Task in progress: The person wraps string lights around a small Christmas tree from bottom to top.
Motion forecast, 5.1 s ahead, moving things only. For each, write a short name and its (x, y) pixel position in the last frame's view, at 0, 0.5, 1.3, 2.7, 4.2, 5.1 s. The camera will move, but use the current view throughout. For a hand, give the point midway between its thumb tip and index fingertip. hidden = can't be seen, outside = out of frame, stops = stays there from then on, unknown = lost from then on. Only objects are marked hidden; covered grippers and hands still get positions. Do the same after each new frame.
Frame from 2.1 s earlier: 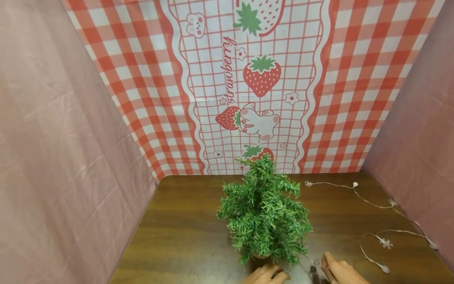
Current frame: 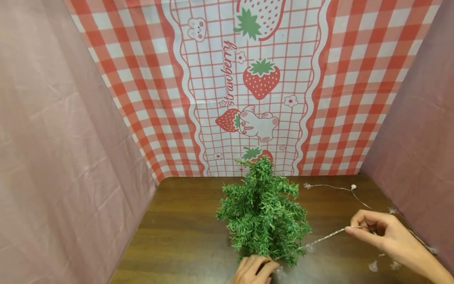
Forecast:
string lights with clear ornaments: (343, 230) (347, 208) (336, 194) (314, 185) (322, 173) (302, 175)
left hand: (282, 269) (284, 263) (286, 262) (236, 239) (203, 156) (244, 124)
right hand: (355, 229) (362, 210) (349, 189) (322, 177) (321, 146) (291, 138)

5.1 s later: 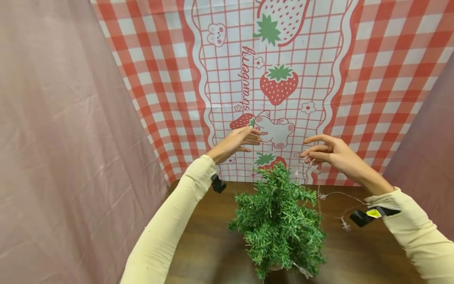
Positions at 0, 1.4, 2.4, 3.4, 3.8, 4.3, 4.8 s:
string lights with clear ornaments: (319, 185) (287, 149) (278, 154) (252, 161) (246, 163) (233, 171) (226, 196)
left hand: (260, 130) (273, 141) (238, 145) (223, 151) (217, 155) (211, 170) (203, 185)
right hand: (308, 146) (298, 141) (302, 160) (303, 169) (298, 174) (294, 179) (301, 182)

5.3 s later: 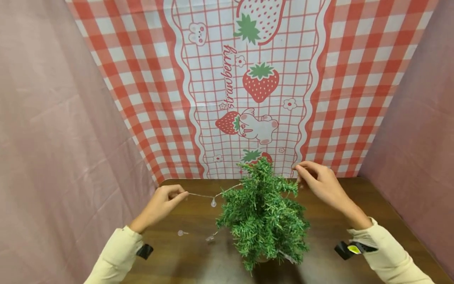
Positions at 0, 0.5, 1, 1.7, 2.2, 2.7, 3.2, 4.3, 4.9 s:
string lights with clear ornaments: (214, 199) (213, 203) (212, 201) (211, 197) (198, 211) (201, 218) (201, 215) (187, 209) (183, 212)
left hand: (192, 195) (196, 192) (200, 191) (203, 195) (199, 191) (198, 193) (196, 189) (184, 181) (186, 183)
right hand: (298, 169) (297, 174) (240, 212) (199, 222) (206, 233) (219, 250) (225, 252) (219, 278) (196, 278)

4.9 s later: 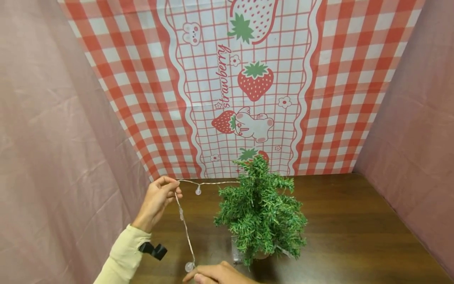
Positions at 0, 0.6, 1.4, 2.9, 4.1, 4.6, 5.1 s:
string lights with clear ornaments: (181, 211) (186, 217) (209, 227) (286, 207) (329, 221) (336, 224) (336, 223)
left hand: (183, 182) (187, 190) (199, 207) (239, 213) (246, 220) stops
right hand: (196, 276) (207, 283) (265, 259) (342, 209) (386, 223) unknown

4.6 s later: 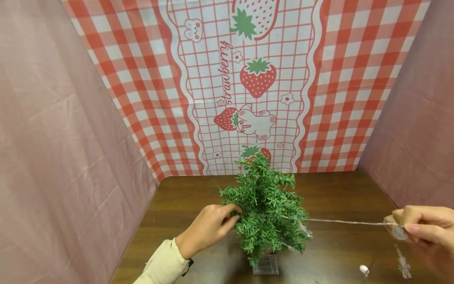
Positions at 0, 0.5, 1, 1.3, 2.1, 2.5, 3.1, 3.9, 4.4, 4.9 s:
string lights with clear ornaments: (337, 222) (337, 220) (330, 214) (325, 210) (317, 198) (313, 183) (308, 180) (300, 166) (282, 158) (263, 148)
left hand: (245, 214) (245, 215) (245, 215) (245, 216) (243, 217) (232, 217) (204, 186) (206, 161) (210, 132) (229, 124)

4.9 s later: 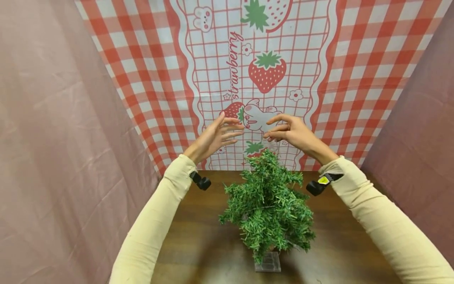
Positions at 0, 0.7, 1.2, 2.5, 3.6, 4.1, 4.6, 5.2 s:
string lights with clear ornaments: (271, 144) (261, 145) (249, 145) (223, 162) (220, 176) (216, 185) (218, 194) (224, 202)
left hand: (237, 119) (256, 150) (244, 146) (207, 161) (203, 177) (205, 195) (215, 207) (229, 211)
right hand: (272, 128) (270, 126) (271, 129) (271, 152) (292, 161) (300, 166) (272, 208) (236, 244)

